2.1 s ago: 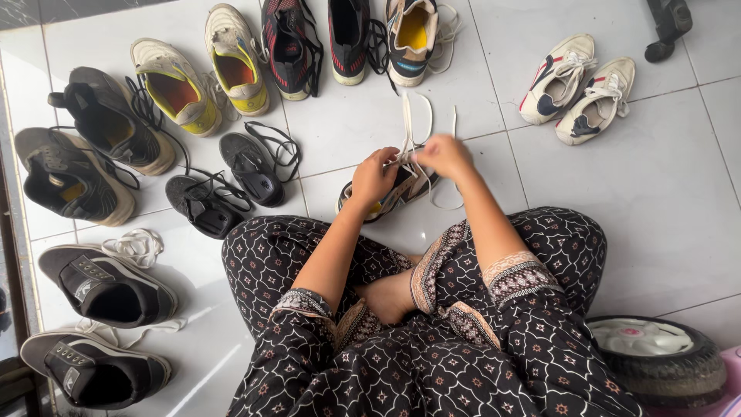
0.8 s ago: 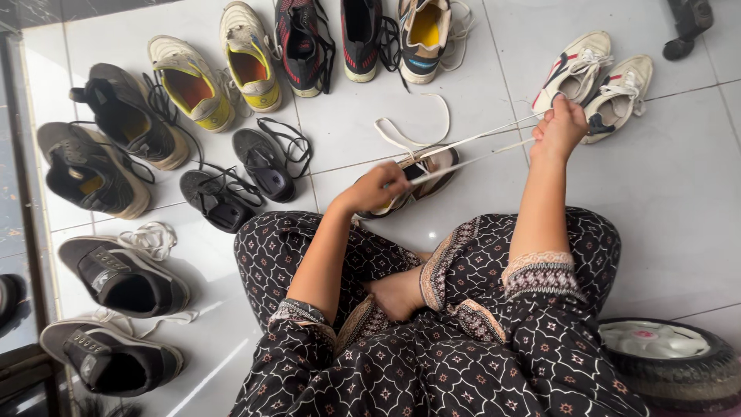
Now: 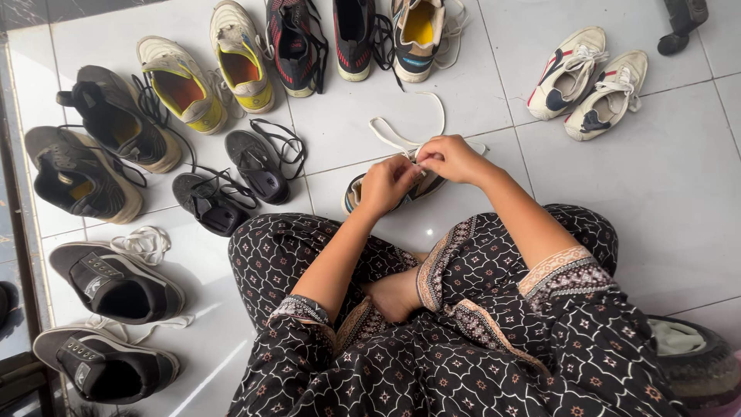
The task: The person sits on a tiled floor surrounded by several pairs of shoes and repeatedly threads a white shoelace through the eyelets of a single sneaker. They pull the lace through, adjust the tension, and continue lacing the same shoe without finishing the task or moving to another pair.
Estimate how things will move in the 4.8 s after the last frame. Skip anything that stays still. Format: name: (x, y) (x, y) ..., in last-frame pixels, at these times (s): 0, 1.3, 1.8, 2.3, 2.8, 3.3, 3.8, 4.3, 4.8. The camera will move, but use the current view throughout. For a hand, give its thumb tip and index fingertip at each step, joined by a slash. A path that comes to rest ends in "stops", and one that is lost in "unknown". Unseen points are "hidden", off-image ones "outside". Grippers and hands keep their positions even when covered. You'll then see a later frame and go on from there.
beige and black sneaker with yellow insole: (399, 185) (398, 190) (395, 187) (389, 164) (392, 168) (389, 155) (390, 162) (389, 173) (390, 174)
white shoelace: (412, 147) (413, 166) (409, 164) (405, 137) (413, 158) (411, 155) (416, 154) (426, 172) (469, 202)
left hand: (419, 172)/(409, 173) (398, 199)/(405, 195) (397, 196)/(401, 194) (393, 175)/(393, 169) (397, 178)/(399, 171) (393, 167)/(392, 161) (394, 174)/(395, 168) (400, 182)/(402, 178) (401, 183)/(402, 177)
right hand: (424, 164)/(422, 160) (414, 189)/(409, 187) (413, 190)/(409, 187) (404, 173)/(401, 169) (475, 118)/(476, 110) (451, 141)/(448, 135) (454, 134)/(452, 129) (505, 134)/(501, 137) (596, 202)/(596, 193)

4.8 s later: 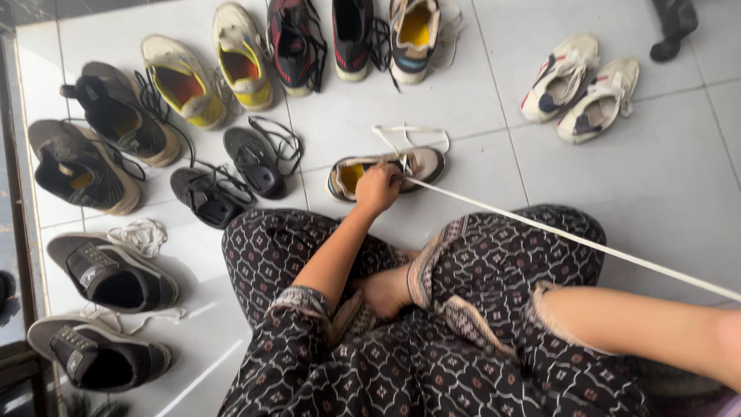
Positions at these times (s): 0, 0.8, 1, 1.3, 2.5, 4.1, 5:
beige and black sneaker with yellow insole: (387, 174) (390, 175) (391, 173) (391, 174) (394, 180) (388, 185) (393, 149)
white shoelace: (463, 199) (408, 152) (406, 148) (403, 147) (393, 135) hidden (400, 131)
left hand: (398, 182)/(399, 177) (389, 153)/(390, 153) (390, 151)/(391, 152) (391, 153)/(388, 154) (397, 150)/(398, 153) (412, 151)/(406, 153) (398, 158)/(398, 147)
right hand: (587, 197)/(587, 189) (405, 163)/(410, 164) (402, 160)/(408, 161) (399, 158)/(404, 159) outside/(396, 1) unknown

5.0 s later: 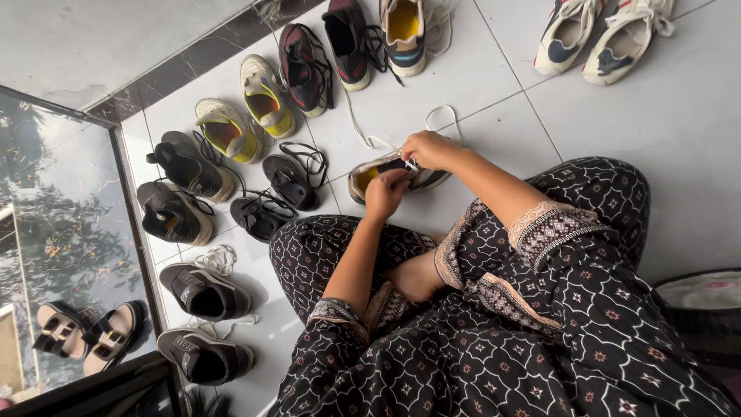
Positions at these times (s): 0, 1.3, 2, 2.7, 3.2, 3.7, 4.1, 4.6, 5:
white shoelace: (405, 156) (394, 160) (390, 161) (403, 178) (397, 162) (388, 155) (397, 176) (377, 165) (387, 153)
left hand: (406, 185)/(405, 174) (394, 191)/(394, 184) (391, 185)/(391, 178) (381, 179)/(379, 169) (385, 163)/(387, 162) (392, 164)/(390, 166) (390, 144)/(387, 143) (389, 177)/(393, 165) (387, 177)/(386, 162)
right hand: (409, 157)/(405, 159) (401, 180)/(393, 181) (399, 133)/(399, 131) (469, 93)/(470, 88) (401, 171)/(405, 164) (397, 164)/(400, 157) (392, 163)/(394, 158) (361, 20)/(372, 33) (381, 114)/(381, 90)

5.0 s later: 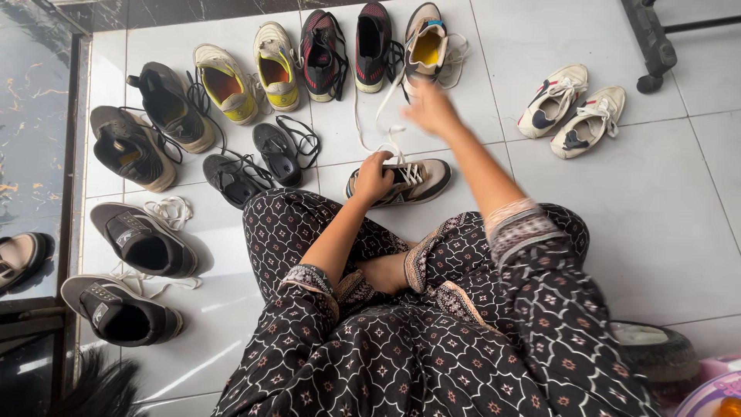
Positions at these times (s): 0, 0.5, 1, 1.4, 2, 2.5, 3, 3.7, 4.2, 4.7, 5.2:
beige and black sneaker with yellow insole: (399, 183) (395, 182) (398, 183) (398, 183) (399, 181) (398, 175) (414, 180) (425, 190) (409, 169) (406, 178) (411, 187)
white shoelace: (396, 148) (408, 152) (406, 159) (396, 156) (402, 155) (408, 155) (421, 176) (428, 185) (410, 162) (423, 159) (445, 160)
left hand: (388, 171)/(391, 158) (399, 169)/(395, 162) (412, 123)/(411, 123) (357, 90)/(349, 95) (395, 196)/(391, 192) (393, 181)/(392, 173) (400, 185)/(403, 171) (402, 184)/(406, 173) (392, 169)/(393, 159) (401, 184)/(403, 171) (415, 183)/(411, 184)
right hand: (403, 112)/(409, 91) (408, 118)/(415, 125) (414, 123)/(411, 133) (406, 132)/(407, 128) unknown

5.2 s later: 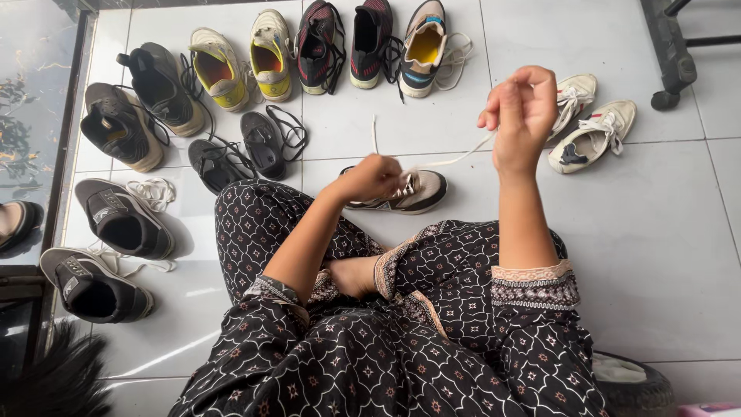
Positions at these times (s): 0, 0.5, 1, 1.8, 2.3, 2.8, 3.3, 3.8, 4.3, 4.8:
white shoelace: (423, 167) (401, 176) (390, 160) (386, 162) (389, 156) (406, 148) (401, 185) (402, 181) (415, 165) (426, 164)
left hand: (399, 187)/(396, 187) (382, 174)/(384, 167) (384, 161)/(386, 162) (378, 159)/(374, 160) (381, 134)/(378, 132) (373, 177)/(386, 172) (379, 172)/(378, 170) (387, 181)/(388, 178) (382, 170)/(384, 172) (388, 176)/(381, 164)
right hand: (503, 86)/(508, 83) (404, 159)/(403, 155) (392, 167)/(399, 161) (385, 176)/(389, 163) (394, 137)/(392, 141) (500, 83)/(493, 90) (443, 145)/(447, 141) (420, 154)/(420, 155) (536, 98)/(539, 98) (607, 100)/(616, 92)

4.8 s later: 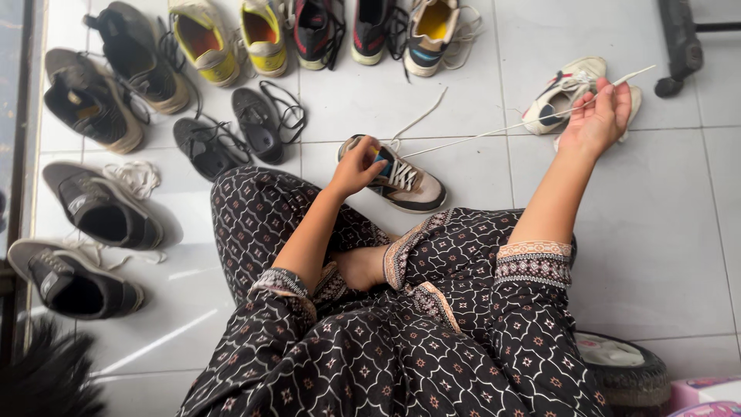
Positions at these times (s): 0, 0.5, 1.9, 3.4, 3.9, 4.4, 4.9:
beige and black sneaker with yellow insole: (393, 174) (391, 188) (398, 179) (400, 181) (402, 183) stops
white shoelace: (423, 152) (420, 168) (399, 181) (427, 173) (413, 178) (407, 167) (406, 157)
left hand: (384, 164)/(376, 152) (370, 196)/(374, 178) (378, 187)/(388, 178) (400, 184)/(401, 178) (390, 166)/(391, 152) (393, 160)/(398, 155) (392, 159)/(397, 156)
right hand: (609, 89)/(618, 80) (617, 103)/(618, 101) (397, 175)/(393, 178) (483, 128)/(486, 122) (433, 148)/(428, 141) (403, 172)/(409, 166) (403, 169)/(412, 162)

